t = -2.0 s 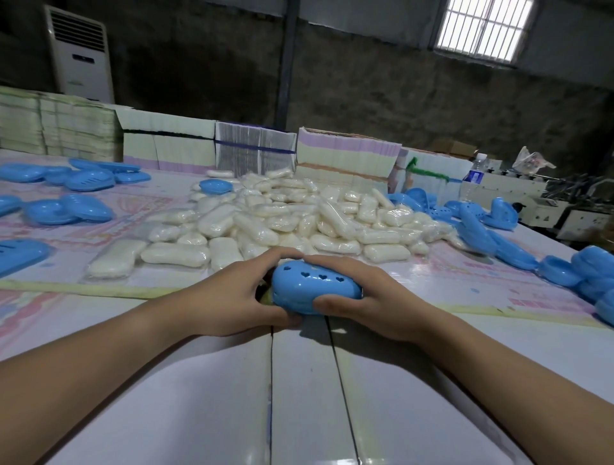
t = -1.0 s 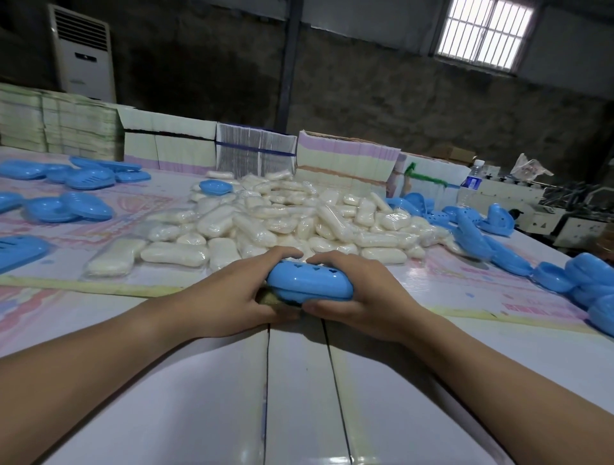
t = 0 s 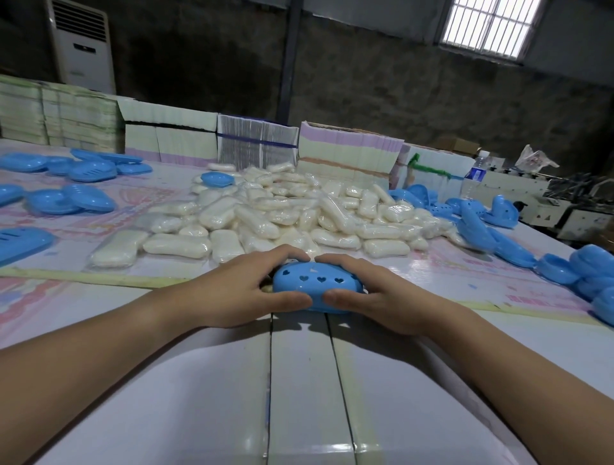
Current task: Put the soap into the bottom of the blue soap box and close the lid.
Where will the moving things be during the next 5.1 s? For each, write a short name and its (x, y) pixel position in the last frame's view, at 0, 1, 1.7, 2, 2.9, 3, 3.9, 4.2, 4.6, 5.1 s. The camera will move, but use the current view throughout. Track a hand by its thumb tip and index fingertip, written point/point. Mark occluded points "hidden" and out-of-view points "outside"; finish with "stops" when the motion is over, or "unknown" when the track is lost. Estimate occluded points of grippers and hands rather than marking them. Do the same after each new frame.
blue soap box with heart cutouts: (317, 286) (320, 282) hidden hidden hidden hidden outside hidden hidden hidden
blue slotted soap box bottom: (19, 244) (19, 244) (19, 244) (19, 244) (19, 244) (19, 244) (19, 244) (19, 244) (19, 244) outside
right hand: (319, 291)/(309, 264) (329, 307)/(326, 268) unknown

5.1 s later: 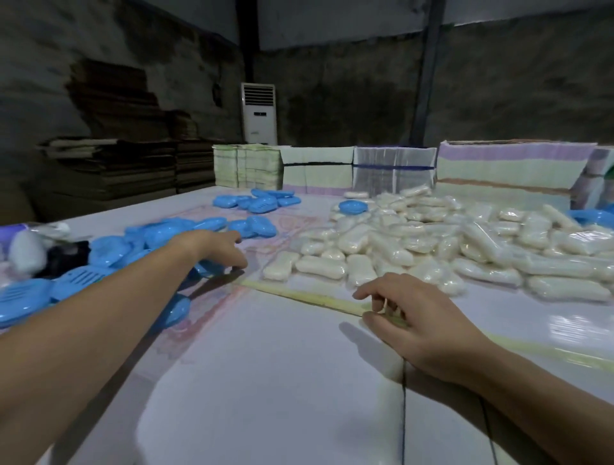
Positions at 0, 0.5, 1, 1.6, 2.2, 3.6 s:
blue slotted soap box bottom: (209, 266) (306, 222) (441, 323) (448, 327) (471, 332) (451, 323)
wrapped white soap bar: (568, 289) (568, 289) (555, 288) (540, 287) (542, 273) (435, 313)
left hand: (237, 268)/(238, 241) (323, 230)/(321, 193) (440, 349)/(433, 298) (456, 363)/(453, 298) (458, 363)/(457, 296) (436, 342)/(426, 286)
right hand: (362, 314)/(349, 299) (388, 290)/(375, 281) (502, 251)/(490, 241) (530, 292)/(555, 277) (538, 255)/(527, 237) (466, 314)/(457, 305)

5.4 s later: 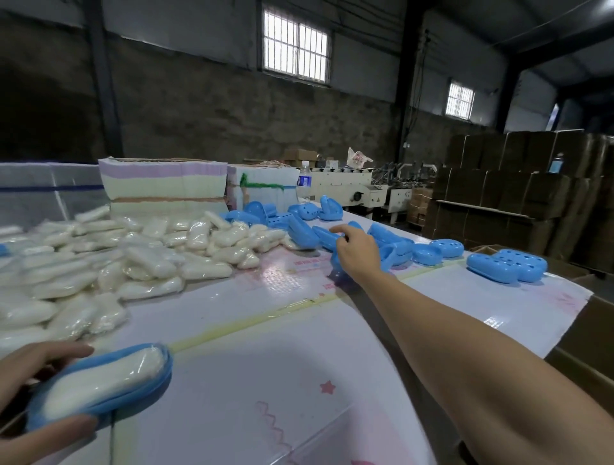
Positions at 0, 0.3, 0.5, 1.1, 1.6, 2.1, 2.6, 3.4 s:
blue slotted soap box bottom: hidden (110, 390) (104, 392) (91, 403) (90, 402) (91, 386) (72, 360) (29, 340)
blue slotted soap box half: hidden (297, 236) (240, 254) (90, 358) (82, 376) (81, 366) (58, 353) (18, 334)

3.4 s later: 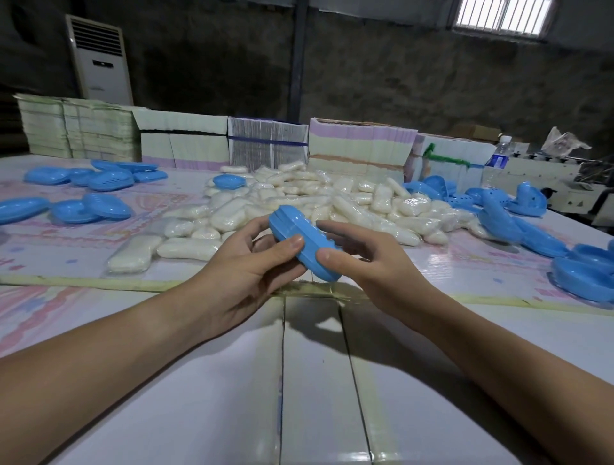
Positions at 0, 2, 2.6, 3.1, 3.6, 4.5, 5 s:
blue slotted soap box bottom: (299, 248) (283, 281) (301, 258) (299, 257) (299, 258) (308, 248) outside
wrapped white soap bar: hidden (289, 271) (305, 248) hidden hidden hidden hidden
blue slotted soap box half: (308, 241) (534, 274) stops
blue lid with heart cutouts: (499, 220) (497, 211) (322, 206) (308, 244) (308, 249) (313, 237) outside
left hand: (297, 240)/(298, 222) (269, 284)/(267, 231) (294, 264)/(289, 219) (296, 255)/(290, 228) (299, 252)/(302, 231) (284, 222)/(298, 228) unknown
right hand: (322, 254)/(311, 225) (492, 228)/(488, 221) (347, 185)/(345, 185) (317, 245)/(312, 220) (315, 253)/(303, 229) (298, 264)/(309, 205) outside

